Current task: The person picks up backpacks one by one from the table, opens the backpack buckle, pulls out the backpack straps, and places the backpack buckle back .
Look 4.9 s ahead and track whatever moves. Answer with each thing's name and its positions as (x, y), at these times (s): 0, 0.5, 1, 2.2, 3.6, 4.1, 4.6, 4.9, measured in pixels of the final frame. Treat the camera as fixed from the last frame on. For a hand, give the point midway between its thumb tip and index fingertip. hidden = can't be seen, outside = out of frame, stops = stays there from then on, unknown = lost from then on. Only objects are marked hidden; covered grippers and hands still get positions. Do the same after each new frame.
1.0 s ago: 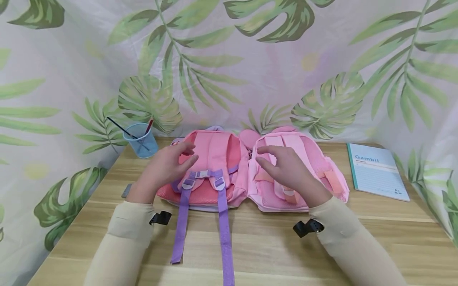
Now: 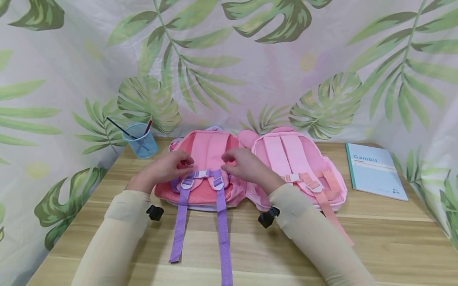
left hand: (186, 168) (189, 171) (191, 175) stops
right hand: (215, 163) (204, 169) (198, 172) (198, 175) (201, 167) (205, 166) (208, 169) (209, 171)

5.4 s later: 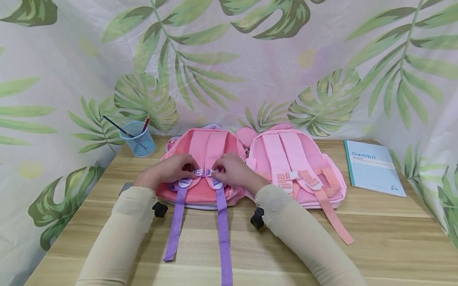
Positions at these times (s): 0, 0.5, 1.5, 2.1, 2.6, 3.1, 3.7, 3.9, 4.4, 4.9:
left hand: (190, 173) (189, 172) (182, 162) (181, 162) stops
right hand: (205, 173) (206, 172) (195, 169) (190, 166) (189, 163) (189, 156) (190, 158) (189, 157) (186, 156) (184, 157)

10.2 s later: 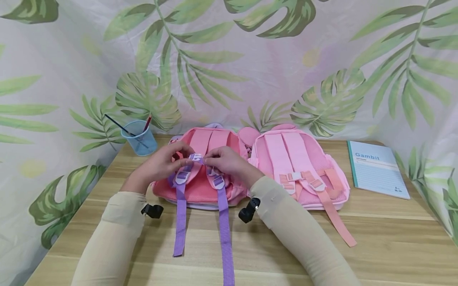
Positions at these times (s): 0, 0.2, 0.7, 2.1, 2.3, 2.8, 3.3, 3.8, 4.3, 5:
left hand: (185, 160) (185, 159) (184, 159) (184, 161) (184, 160) (184, 161) (184, 162) (186, 165) (186, 167) (185, 170)

